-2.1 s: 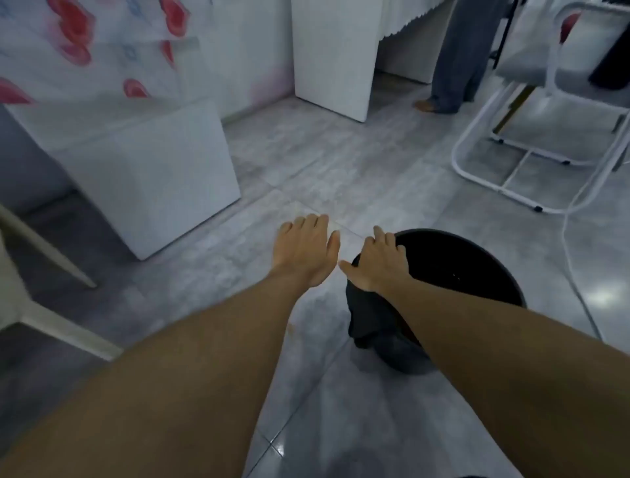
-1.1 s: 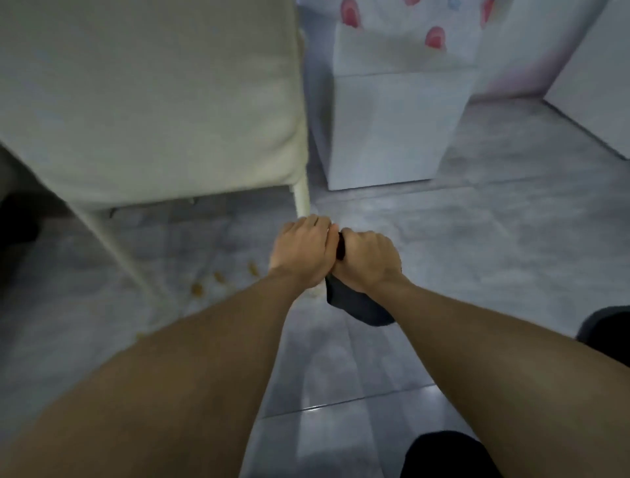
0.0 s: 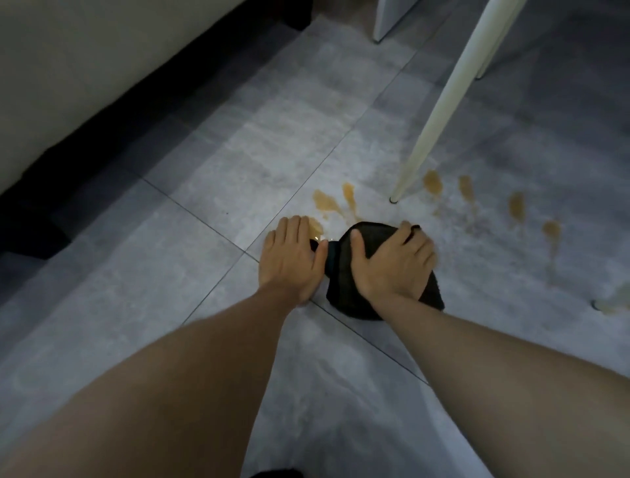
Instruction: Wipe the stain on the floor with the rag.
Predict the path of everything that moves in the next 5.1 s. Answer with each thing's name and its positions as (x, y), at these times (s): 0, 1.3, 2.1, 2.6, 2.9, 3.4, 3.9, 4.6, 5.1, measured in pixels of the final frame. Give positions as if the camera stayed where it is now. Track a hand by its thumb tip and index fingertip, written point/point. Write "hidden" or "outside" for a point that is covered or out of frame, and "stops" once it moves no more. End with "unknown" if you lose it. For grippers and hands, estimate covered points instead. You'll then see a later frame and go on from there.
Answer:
dark rag with a loop: (379, 271) (351, 228) (343, 245) (382, 277) (395, 274) (463, 284) (487, 246) (442, 171) (474, 226)
left hand: (323, 239)/(304, 221) (302, 220)/(271, 198) (315, 234)/(294, 203) (308, 233)/(301, 205) (344, 236)/(330, 207) (409, 233)/(399, 206) (419, 241)/(405, 203) (405, 230)/(400, 201) (407, 229)/(402, 201)
right hand: (356, 233)/(408, 224) (313, 225)/(332, 195) (308, 241)/(318, 210) (348, 271)/(361, 237) (365, 267)/(381, 233) (432, 269)/(449, 239) (454, 228)/(478, 208) (407, 156)/(431, 140) (442, 214)/(462, 192)

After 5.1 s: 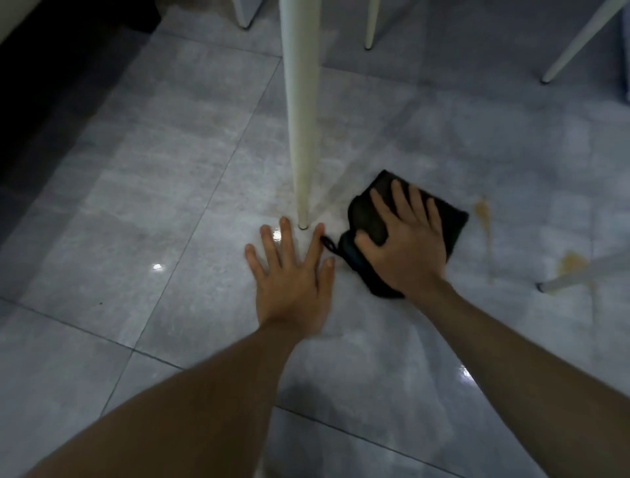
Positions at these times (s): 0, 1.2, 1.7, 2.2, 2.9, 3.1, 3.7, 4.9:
dark rag with a loop: (401, 233) (467, 226) (450, 246) (407, 273) (472, 290) (512, 372) (583, 363) outside
left hand: (327, 259)/(315, 224) (418, 250)/(400, 206) (398, 256)/(382, 211) (342, 286)/(337, 258) (384, 291)/(386, 252) (389, 290)/(383, 251) (501, 319)/(498, 277) (536, 304)/(530, 260)
right hand: (361, 229)/(379, 194) (429, 215)/(446, 183) (410, 240)/(419, 204) (371, 270)/(374, 232) (430, 281)/(447, 241) (467, 361)/(474, 316) (543, 337)/(562, 300) (602, 261)/(621, 237)

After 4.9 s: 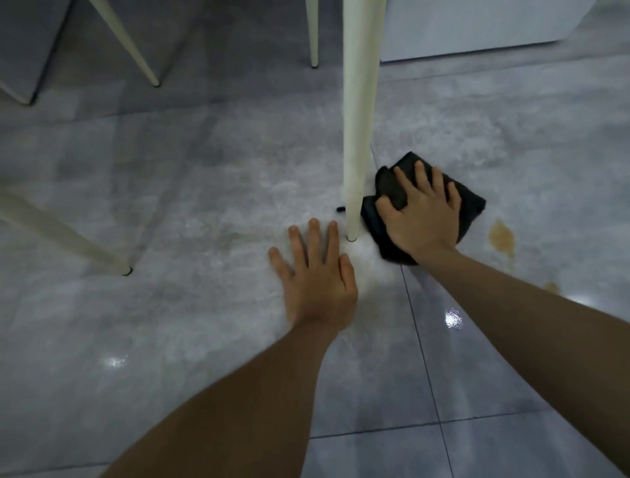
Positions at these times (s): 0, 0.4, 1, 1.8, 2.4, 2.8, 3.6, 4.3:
dark rag with a loop: (419, 209) (423, 227) (455, 251) (579, 345) (509, 230) (486, 248) (348, 367) (302, 325)
left hand: (342, 255)/(328, 220) (342, 255)/(327, 220) (342, 254)/(331, 225) (441, 260)/(429, 222) (438, 256)/(420, 218) (380, 281)/(382, 258) (261, 313)/(253, 282) (296, 338)/(257, 318)
right hand: (384, 197)/(399, 171) (385, 218)/(398, 189) (413, 237)/(431, 208) (533, 323)/(549, 289) (467, 211)/(488, 188) (445, 236)/(460, 206) (307, 378)/(307, 326) (292, 287)/(324, 249)

